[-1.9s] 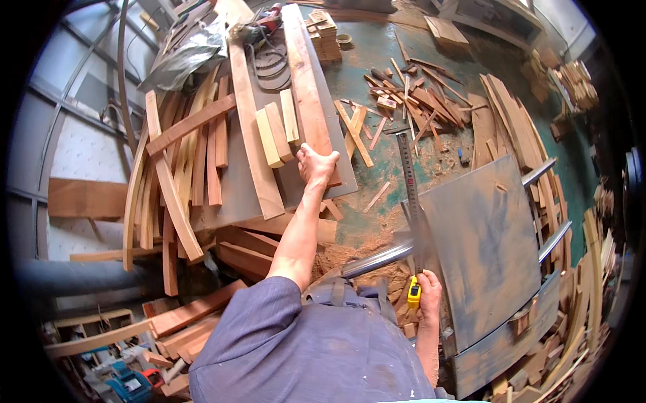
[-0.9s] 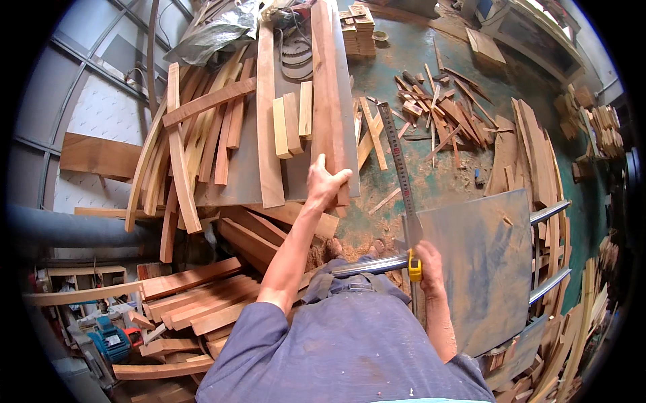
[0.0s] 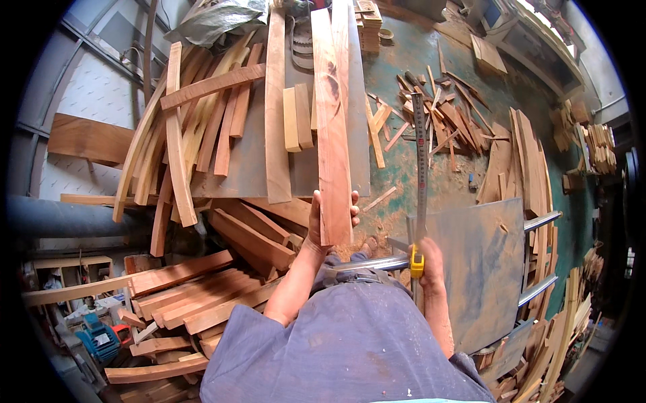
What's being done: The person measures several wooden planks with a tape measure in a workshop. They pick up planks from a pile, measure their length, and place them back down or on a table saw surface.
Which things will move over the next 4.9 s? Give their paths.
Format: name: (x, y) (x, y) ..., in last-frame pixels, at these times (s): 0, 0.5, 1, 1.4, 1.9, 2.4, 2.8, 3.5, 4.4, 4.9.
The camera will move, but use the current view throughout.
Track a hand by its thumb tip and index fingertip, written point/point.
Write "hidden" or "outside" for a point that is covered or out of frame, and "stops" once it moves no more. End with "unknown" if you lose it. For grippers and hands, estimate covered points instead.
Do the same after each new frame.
reddish wooden plank with dark knot: (331, 115) (317, 111) (311, 137) (312, 141) (313, 144) (314, 147) (314, 145) (323, 122) (338, 80) (339, 85)
yellow tape measure: (417, 263) (448, 231) (451, 221) (451, 217) (450, 213) (450, 217) (451, 217) (432, 250) (407, 280) (402, 273)
left hand: (312, 191)/(351, 187) (295, 196)/(332, 195) (290, 199)/(324, 200) (289, 200)/(325, 200) (288, 199)/(325, 203) (289, 199)/(324, 203) (292, 199)/(325, 203) (322, 206)/(329, 199) (352, 174)/(334, 154) (349, 186)/(334, 161)
right hand: (421, 242)/(418, 244) (442, 221)/(442, 220) (440, 209)/(441, 211) (440, 205)/(441, 206) (440, 202)/(441, 203) (440, 206)/(441, 202) (443, 206)/(443, 202) (441, 229)/(430, 224) (409, 260)/(397, 257) (402, 254)/(393, 252)

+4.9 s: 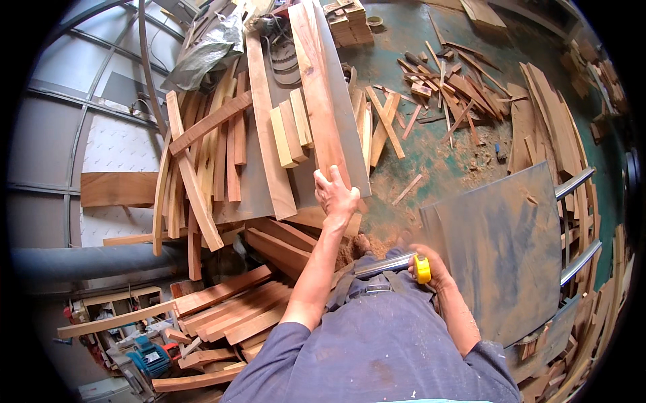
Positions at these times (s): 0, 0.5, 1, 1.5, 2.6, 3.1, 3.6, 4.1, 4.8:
reddish wooden plank with dark knot: (318, 93) (320, 102) (279, 100) (259, 101) (314, 138) (305, 134) (316, 126) stops
yellow tape measure: (422, 268) (422, 265) (417, 265) (414, 266) (386, 238) (377, 232) (402, 117) (399, 108) (400, 118)
left hand: (352, 189)/(331, 167) (354, 189)/(342, 161) (209, 158)/(252, 119) (187, 164)/(232, 113) (326, 232)/(327, 227) (321, 224)/(320, 226) (358, 226)/(321, 207) (355, 228)/(320, 210) (352, 226)/(322, 213)
right hand: (420, 248)/(412, 247) (419, 243)/(412, 243) (412, 245)/(407, 245) (410, 246)/(406, 246) (390, 228)/(381, 223) (379, 247)/(368, 223) (399, 129)/(393, 114) (399, 117)/(388, 104) (389, 121)/(388, 106)

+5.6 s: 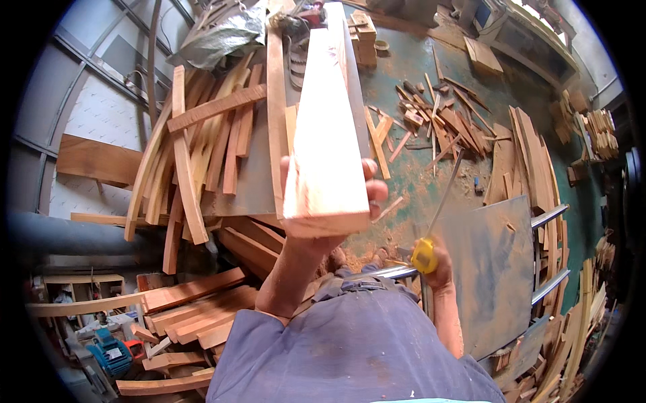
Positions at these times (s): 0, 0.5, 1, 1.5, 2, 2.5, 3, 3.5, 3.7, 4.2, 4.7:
reddish wooden plank with dark knot: (324, 121) (296, 95) (291, 101) (331, 138) (339, 124) (344, 98) (335, 101) (339, 102) (351, 105) (358, 101) (362, 101)
yellow tape measure: (424, 256) (417, 262) (416, 261) (413, 266) (412, 265) (413, 262) (404, 274) (406, 307) (404, 340) (394, 333) (367, 344)
left hand: (282, 155)/(355, 147) (255, 130)/(324, 104) (255, 134)/(324, 113) (326, 219)/(352, 222) (352, 246)/(333, 225) (354, 191)/(337, 177) (356, 182)/(336, 160) (349, 182)/(332, 160) (348, 180)/(330, 159) (342, 179)/(322, 158) (344, 177)/(324, 163)
right hand: (435, 249)/(428, 233) (428, 255)/(421, 239) (428, 252)/(419, 240) (423, 259)/(417, 244) (421, 258)/(415, 243) (420, 254)/(414, 241) (409, 264)/(404, 255) (401, 302)/(405, 295) (398, 334)/(399, 329) (394, 336)/(391, 321) (363, 344)/(368, 338)

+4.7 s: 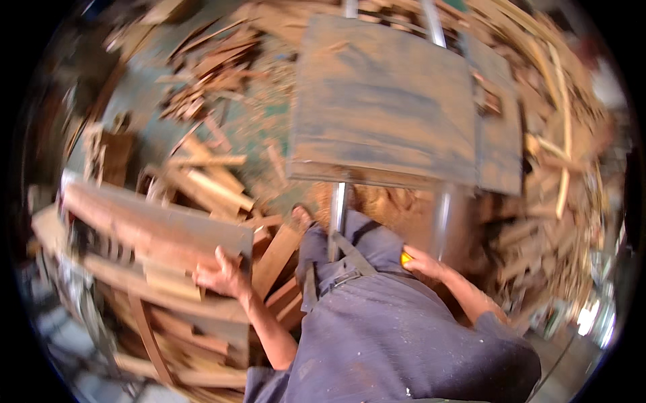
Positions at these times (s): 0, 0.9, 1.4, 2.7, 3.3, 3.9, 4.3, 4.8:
reddish wooden plank with dark knot: (136, 234) (163, 241) (214, 265) hidden hidden hidden hidden hidden
left hand: (219, 249)/(202, 263) (209, 248)/(192, 249) (321, 187)/(303, 173) (407, 188)/(417, 167) (399, 185)/(405, 162) (397, 181)/(403, 162) (402, 169)/(408, 153) (399, 159)/(402, 139)
right hand: (405, 266)/(402, 254) (416, 279)/(416, 271) (423, 286)/(422, 281) (420, 304)/(422, 300) (462, 277)/(463, 275) (444, 281)/(444, 278) (430, 284)/(430, 282) (417, 292)/(414, 289)

